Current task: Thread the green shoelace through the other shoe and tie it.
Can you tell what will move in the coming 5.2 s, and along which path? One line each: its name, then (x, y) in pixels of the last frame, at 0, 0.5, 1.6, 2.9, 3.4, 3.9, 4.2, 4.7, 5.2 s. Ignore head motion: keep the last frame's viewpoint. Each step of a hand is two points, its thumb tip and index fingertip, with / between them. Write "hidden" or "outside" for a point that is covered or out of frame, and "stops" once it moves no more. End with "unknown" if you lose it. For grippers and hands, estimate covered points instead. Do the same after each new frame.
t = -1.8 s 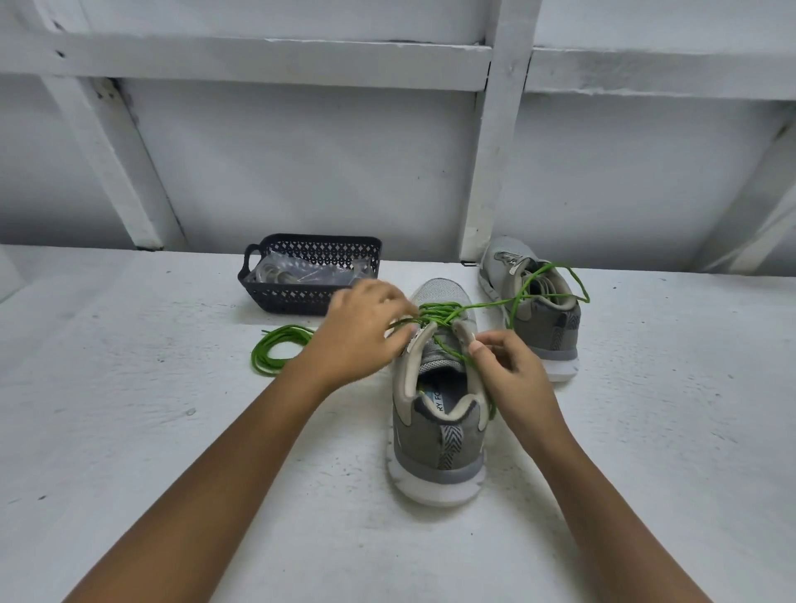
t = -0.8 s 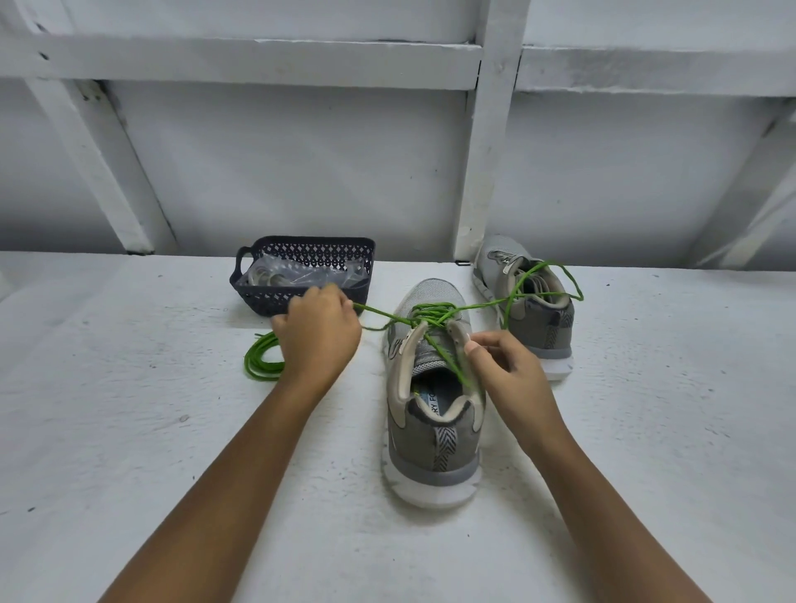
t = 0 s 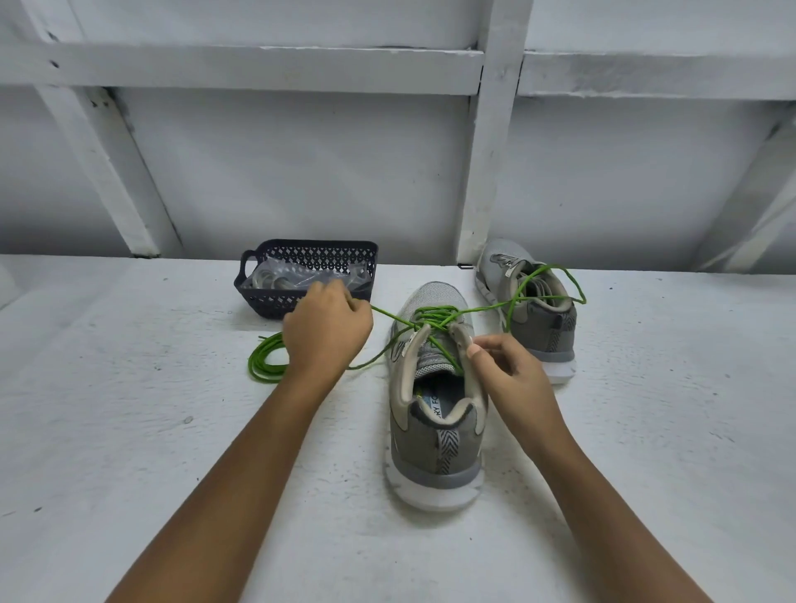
left hand: (351, 299)/(347, 306) (402, 311)/(402, 317) (403, 330)/(411, 314) (422, 369)/(427, 336) (416, 365)/(423, 332) (415, 364)/(417, 329) (418, 365)/(418, 329) (416, 365)/(409, 319) (416, 364)/(413, 320)
right hand: (467, 345)/(466, 346) (468, 346)/(464, 346) (474, 320)/(479, 311) (460, 305)/(456, 318) (448, 307)/(450, 321) (452, 314)/(460, 330) (470, 281)/(468, 301) (483, 264)/(478, 290) (482, 268)/(476, 293)

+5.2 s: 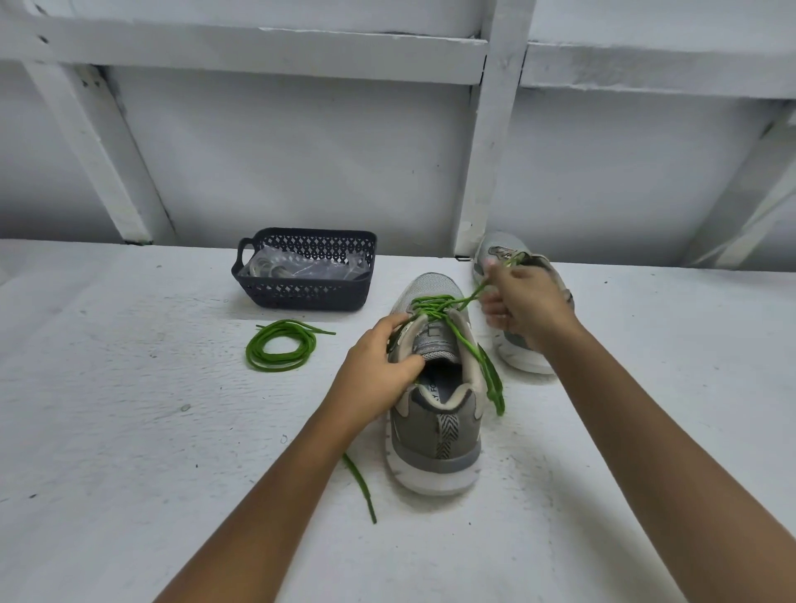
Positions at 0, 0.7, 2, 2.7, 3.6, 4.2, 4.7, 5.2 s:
left hand: (416, 353)/(414, 310) (415, 356)/(414, 314) (423, 357)/(411, 317) (421, 358)/(416, 323) (424, 357)/(416, 321) (420, 358)/(415, 321) (414, 309)/(421, 314) (415, 293)/(423, 301)
right hand: (483, 259)/(477, 283) (465, 289)/(470, 308) (511, 259)/(501, 278) (466, 294)/(458, 311) (472, 315)/(454, 314) (493, 294)/(485, 307) (499, 305)/(472, 318) (456, 312)/(453, 321)

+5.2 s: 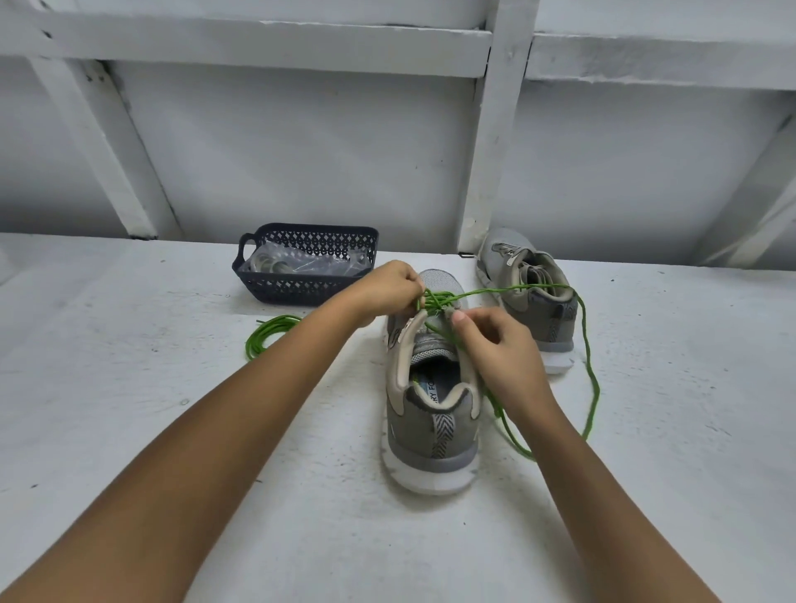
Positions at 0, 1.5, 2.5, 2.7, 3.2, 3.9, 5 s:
left hand: (415, 290)/(422, 298) (362, 265)/(370, 273) (391, 291)/(386, 263) (412, 307)/(414, 310) (406, 297)/(410, 288) (408, 303)/(412, 300) (371, 306)/(379, 299)
right hand: (455, 310)/(452, 319) (462, 313)/(457, 323) (463, 312)/(458, 324) (463, 312)/(458, 324) (463, 312)/(459, 325) (464, 313)/(458, 322) (475, 298)/(469, 272)

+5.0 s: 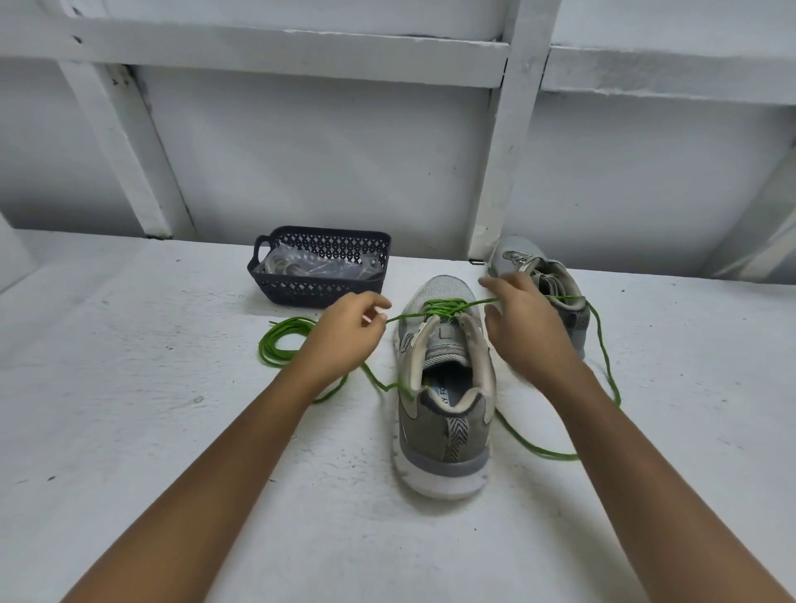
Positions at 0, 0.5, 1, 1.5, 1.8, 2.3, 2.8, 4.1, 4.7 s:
left hand: (384, 310)/(391, 303) (429, 301)/(422, 313) (442, 345)/(445, 340) (438, 353)/(424, 312) (433, 350)/(432, 322) (430, 350)/(434, 321) (428, 352)/(432, 320) stops
right hand: (488, 304)/(482, 278) (506, 280)/(515, 293) (458, 336)/(460, 341) (469, 294)/(470, 303) (471, 306)/(467, 318) (459, 297)/(468, 320) (458, 294)/(468, 317) (468, 291)/(467, 305) (472, 289)/(470, 306)

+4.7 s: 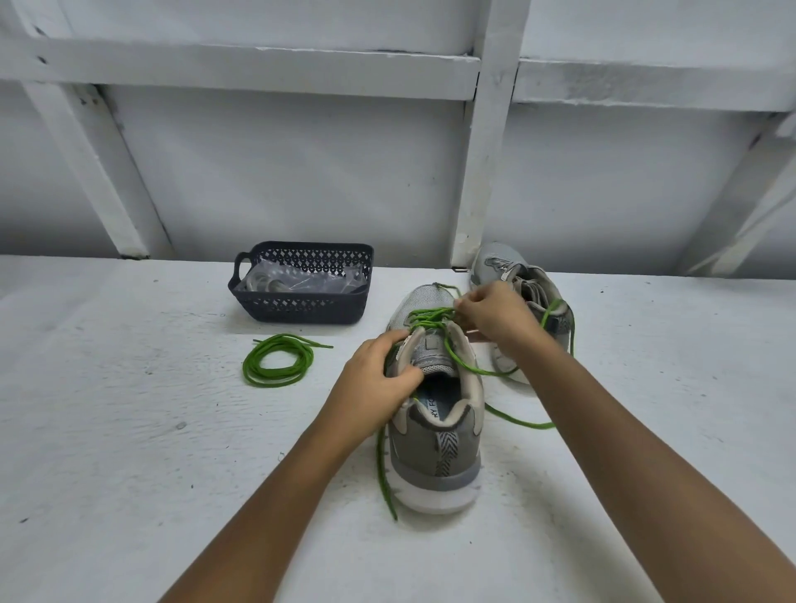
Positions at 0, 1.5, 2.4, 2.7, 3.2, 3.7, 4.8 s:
left hand: (418, 369)/(415, 327) (416, 370)/(414, 329) (419, 318)/(421, 320) (418, 292)/(425, 294) (419, 316)/(412, 323) (420, 281)/(419, 296) (407, 326)/(410, 321)
right hand: (456, 298)/(455, 316) (507, 243)/(505, 261) (447, 321)/(453, 331) (451, 322)/(459, 337) (450, 319)/(459, 335) (464, 317)/(485, 325) (451, 348)/(443, 320)

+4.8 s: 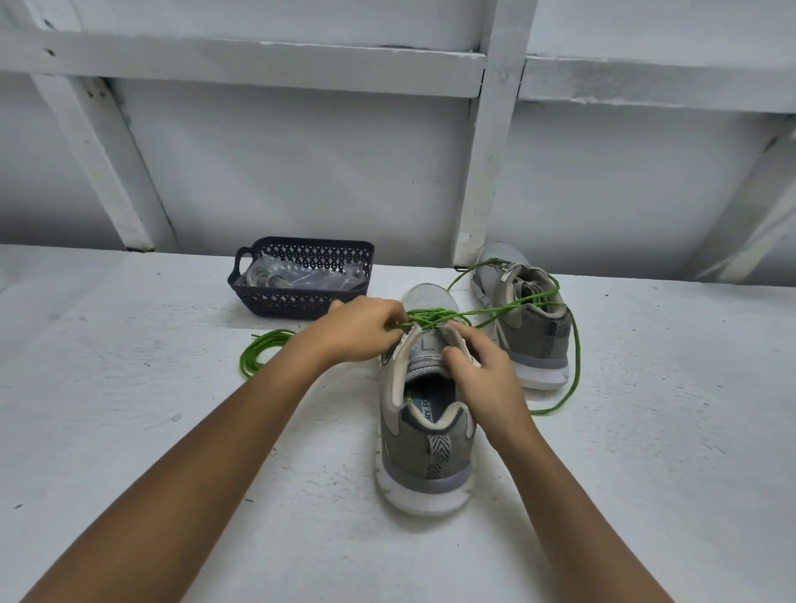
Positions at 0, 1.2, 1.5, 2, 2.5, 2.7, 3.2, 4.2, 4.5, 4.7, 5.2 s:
left hand: (404, 325)/(407, 320) (377, 294)/(362, 304) (420, 318)/(412, 324) (381, 342)/(377, 350) (409, 324)/(407, 334) (410, 328)/(405, 342) (385, 312)/(387, 301) (347, 333)/(323, 316) (417, 329)/(399, 310) (416, 369)/(410, 316) (414, 373)/(420, 334)
right hand: (446, 348)/(440, 320) (448, 350)/(441, 320) (447, 351)/(439, 321) (443, 350)/(439, 323) (446, 350)/(436, 320) (443, 349)/(436, 322) (447, 351)/(439, 323) (473, 311)/(465, 298) (461, 324)/(460, 330) (467, 331)/(455, 339) (455, 312)/(448, 319)

